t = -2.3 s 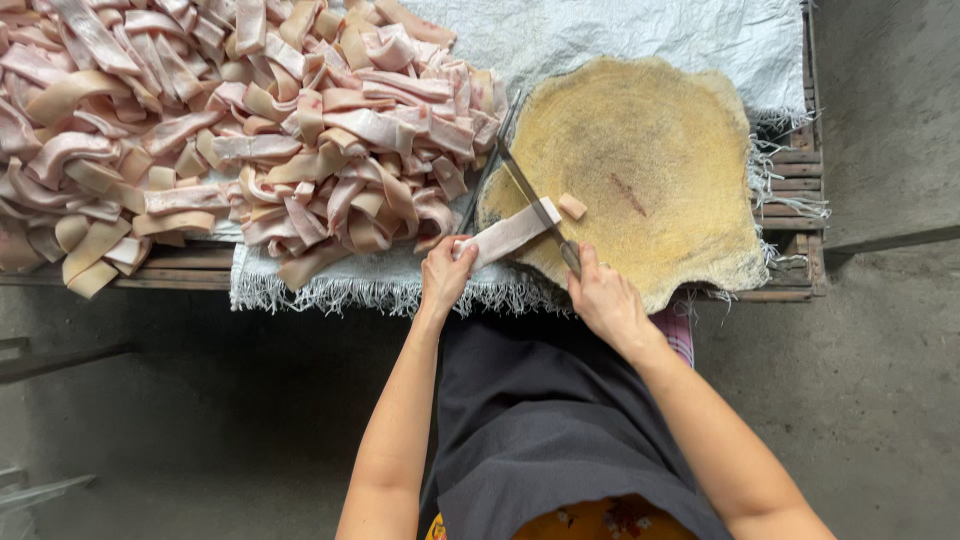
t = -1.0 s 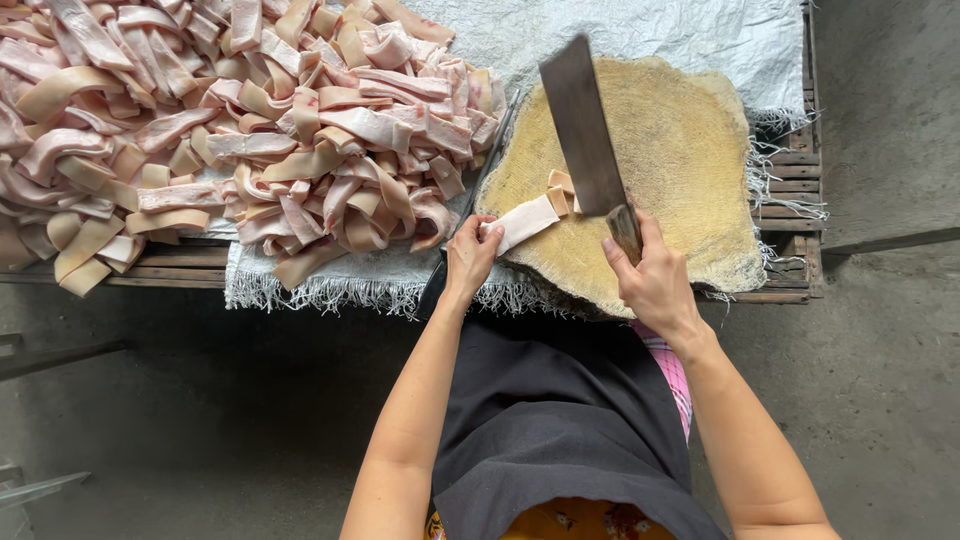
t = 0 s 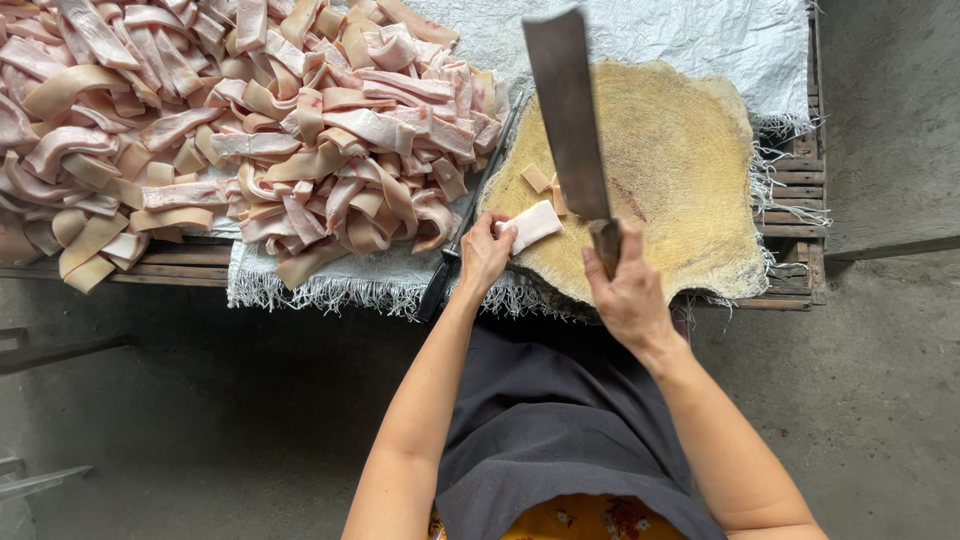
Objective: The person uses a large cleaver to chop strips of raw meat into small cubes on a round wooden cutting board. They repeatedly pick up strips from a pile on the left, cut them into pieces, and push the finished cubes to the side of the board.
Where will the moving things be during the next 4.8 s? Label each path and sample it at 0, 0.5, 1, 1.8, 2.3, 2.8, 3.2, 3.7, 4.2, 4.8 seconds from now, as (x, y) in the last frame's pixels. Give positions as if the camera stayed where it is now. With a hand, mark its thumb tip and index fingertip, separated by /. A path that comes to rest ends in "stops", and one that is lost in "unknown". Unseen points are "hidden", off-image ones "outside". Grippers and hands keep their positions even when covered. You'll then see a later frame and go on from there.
large steel cleaver: (576, 143) (572, 223) (540, 206) (575, 207) (559, 181) (534, 210) (579, 181) (561, 204) (660, 186) (666, 184)
pink strip of pork skin: hidden hidden hidden hidden hidden hidden hidden hidden (391, 116) (594, 206)
bunch of pork skin cubes: (547, 187) (547, 187) (547, 187) (547, 187) (547, 187) (547, 187) (547, 187) (599, 205) (699, 194) (692, 184)
left hand: (512, 226)/(504, 219) (502, 227)/(497, 221) (518, 223)/(510, 217) (525, 249)/(527, 205) (539, 249)/(512, 216) (535, 243)/(520, 218) (539, 228)/(528, 196) (422, 149)/(419, 115) (412, 117)/(404, 118) (564, 215)/(574, 199)
right hand: (589, 253)/(604, 235) (597, 286)/(604, 266) (572, 278)/(587, 249) (595, 279)/(611, 258) (584, 276)/(604, 243) (567, 282)/(582, 260) (593, 260)/(610, 236) (588, 278)/(602, 256) (657, 254)/(680, 236) (665, 259)/(683, 243)

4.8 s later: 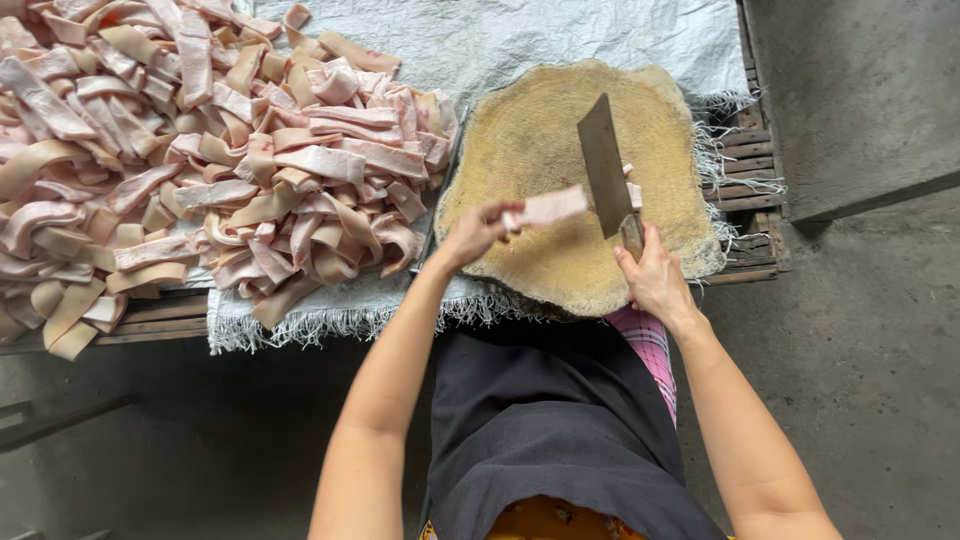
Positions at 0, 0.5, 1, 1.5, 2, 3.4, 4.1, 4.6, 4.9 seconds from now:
large steel cleaver: (609, 177) (571, 132) (570, 196) (548, 164) (567, 198) (573, 234) (554, 165) (546, 204) (559, 132)
pink strip of pork skin: (546, 208) (534, 212) (527, 224) (535, 223) (536, 241) (545, 261) (530, 235) (512, 232) (526, 228)
left hand: (517, 222)/(526, 204) (500, 218)/(493, 214) (497, 218)/(496, 210) (516, 243)/(530, 221) (508, 240)/(521, 224) (522, 272)/(549, 254) (505, 242)/(499, 233) (492, 234)/(487, 227) (511, 230)/(505, 224)
right hand: (619, 249)/(637, 231) (593, 242)/(612, 212) (601, 268)/(618, 254) (571, 230)/(587, 210) (592, 266)/(610, 240) (606, 306)/(621, 281) (585, 264)/(602, 230) (578, 272)/(591, 247) (581, 247)/(598, 218)

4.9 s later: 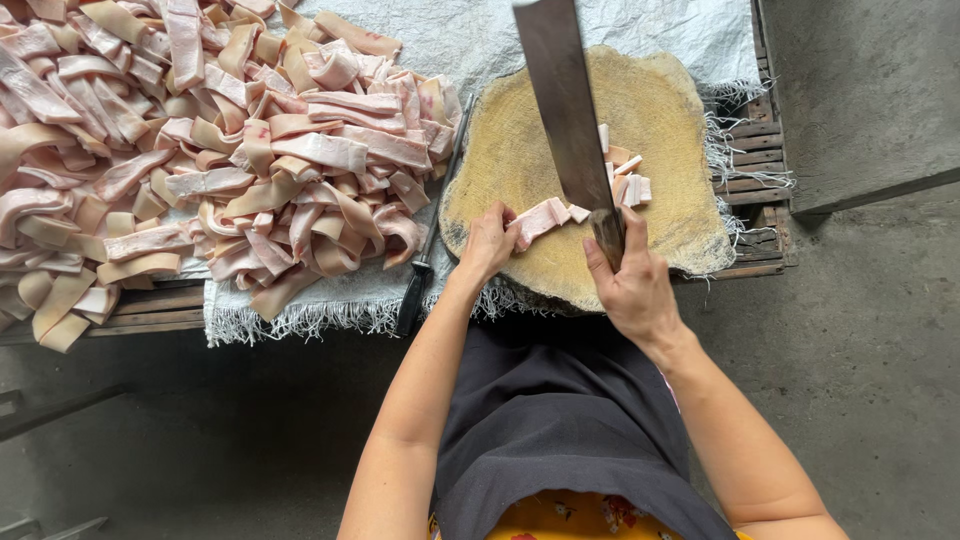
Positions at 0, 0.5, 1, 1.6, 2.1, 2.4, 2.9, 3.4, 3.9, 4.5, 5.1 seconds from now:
large steel cleaver: (571, 127) (563, 188) (525, 213) (520, 219) (613, 182) (610, 183) (561, 154) (552, 183) (542, 184) (536, 172) (552, 187)
pink strip of pork skin: (387, 147) (387, 147) (387, 147) (387, 147) (399, 142) (450, 131) (518, 220) (505, 223) (518, 216) (527, 208) (530, 220)
left hand: (516, 225)/(509, 219) (516, 215)/(511, 211) (520, 219)/(513, 217) (426, 183)/(424, 160) (396, 136)/(396, 134) (435, 109)/(436, 116) (477, 225)/(472, 221) (473, 223)/(470, 218) (492, 219)/(490, 213) (506, 220)/(523, 209) (509, 218)/(526, 198)
right hand: (592, 248)/(610, 218) (589, 269)/(600, 245) (563, 282)/(577, 257) (562, 296)/(571, 267) (628, 256)/(643, 245) (623, 258)/(641, 247) (591, 251)/(610, 221) (581, 250)/(592, 233) (567, 257)/(582, 236) (564, 245)/(579, 220) (582, 262)/(595, 237)

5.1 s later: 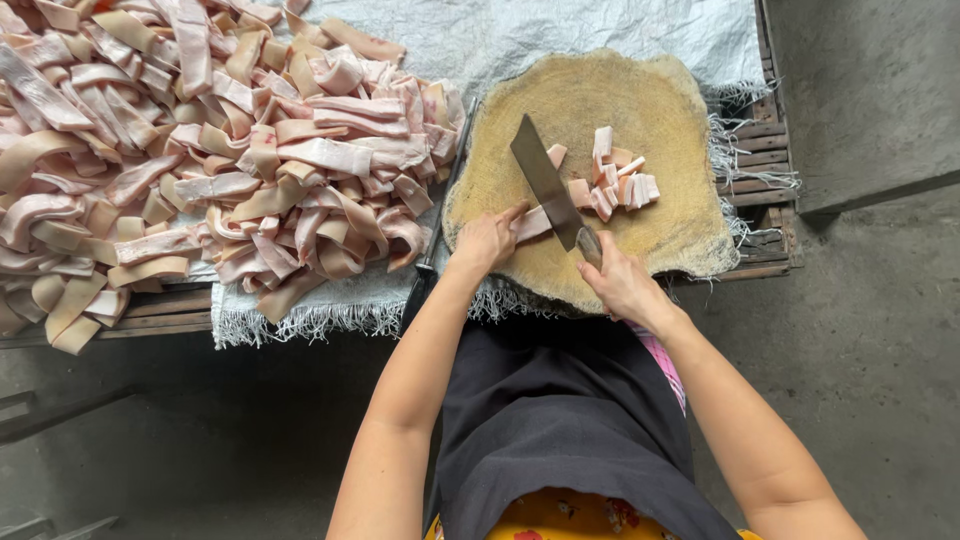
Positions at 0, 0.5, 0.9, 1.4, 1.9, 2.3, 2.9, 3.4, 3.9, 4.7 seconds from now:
large steel cleaver: (552, 191) (528, 158) (551, 158) (550, 190) (546, 199) (536, 192) (539, 186) (516, 194) (523, 200) (543, 125)
pink strip of pork skin: (531, 224) (532, 222) (521, 231) (529, 223) (526, 228) (522, 221) (508, 219) (508, 222) (517, 225) (511, 237)
left hand: (510, 222)/(527, 202) (512, 230)/(532, 203) (490, 226)/(489, 225) (502, 226)/(500, 220) (505, 225)/(503, 220) (518, 226)/(534, 221) (489, 217)/(488, 211) (495, 215)/(491, 209) (501, 220)/(508, 213) (477, 218)/(478, 203)
right hand: (582, 265)/(595, 240) (560, 224)/(579, 196) (580, 238)/(595, 206) (582, 269)/(595, 241) (577, 272)/(591, 247) (566, 263)/(583, 239) (568, 251)/(582, 224) (547, 260)/(562, 231) (552, 267)/(567, 236) (565, 240)/(584, 206)

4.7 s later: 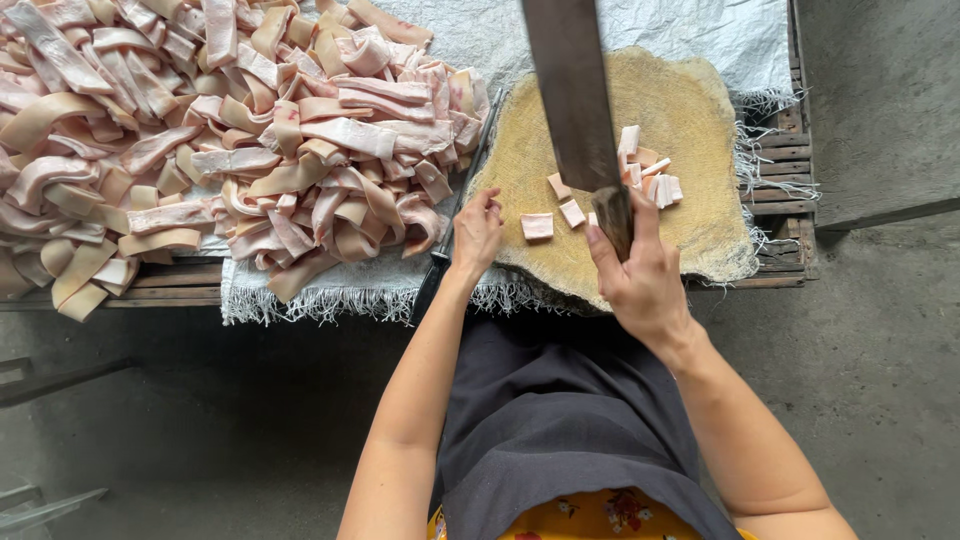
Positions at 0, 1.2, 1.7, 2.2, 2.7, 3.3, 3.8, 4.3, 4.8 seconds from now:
large steel cleaver: (581, 112) (677, 149) (658, 136) (557, 145) (603, 154) (600, 156) (602, 151) (599, 152) (586, 152)
long narrow strip of pork skin: (386, 105) (386, 105) (386, 105) (386, 105) (386, 105) (428, 115) (554, 163) (553, 173) (535, 207)
tan and pink strip of pork skin: (382, 89) (382, 89) (382, 89) (382, 89) (380, 80) (426, 71) (493, 178) (485, 172) (485, 172)
bunch of pork skin cubes: (642, 174) (612, 180) (621, 135) stops
left hand: (495, 206)/(497, 191) (587, 220)/(558, 188) (582, 139)/(579, 140) (410, 129)/(406, 95) (426, 74)/(409, 86) (400, 75)/(398, 62) (514, 195)/(518, 189) (530, 132)/(515, 120) (496, 210)/(488, 208)
right hand: (593, 233)/(614, 200) (663, 237)/(686, 214) (643, 214)/(666, 193) (580, 232)/(594, 199) (617, 233)/(640, 206) (613, 234)/(635, 208) (612, 233)/(637, 204) (611, 234)/(634, 204) (607, 234)/(627, 199)

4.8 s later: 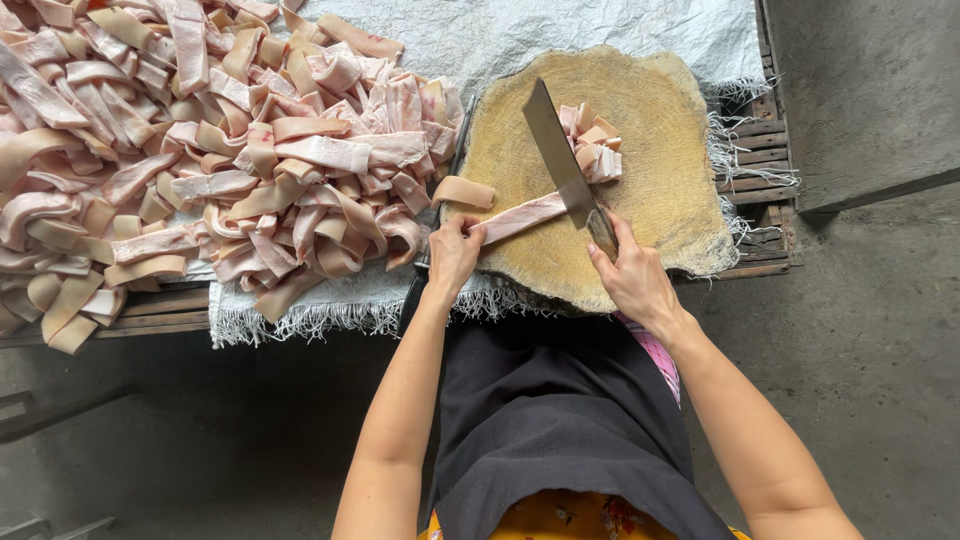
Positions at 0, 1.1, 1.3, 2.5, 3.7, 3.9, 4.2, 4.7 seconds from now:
large steel cleaver: (564, 165) (541, 184) (556, 174) (543, 180) (529, 180) (513, 201) (589, 175) (571, 101)
tan and pink strip of pork skin: (463, 192) (463, 192) (463, 192) (463, 192) (438, 187) (429, 169) (530, 164) (503, 205)
left hand: (482, 225)/(475, 223) (493, 229)/(486, 224) (491, 225)/(485, 222) (513, 212)/(509, 207) (452, 189)/(448, 183) (436, 157)/(424, 155) (517, 189)/(517, 178) (466, 215)/(460, 209)
right hand: (591, 244)/(608, 208) (571, 248)/(585, 213) (588, 244)/(602, 215) (576, 255)/(586, 227) (558, 266)/(566, 239) (549, 273)/(559, 244) (607, 252)/(619, 230) (593, 212)/(612, 181)

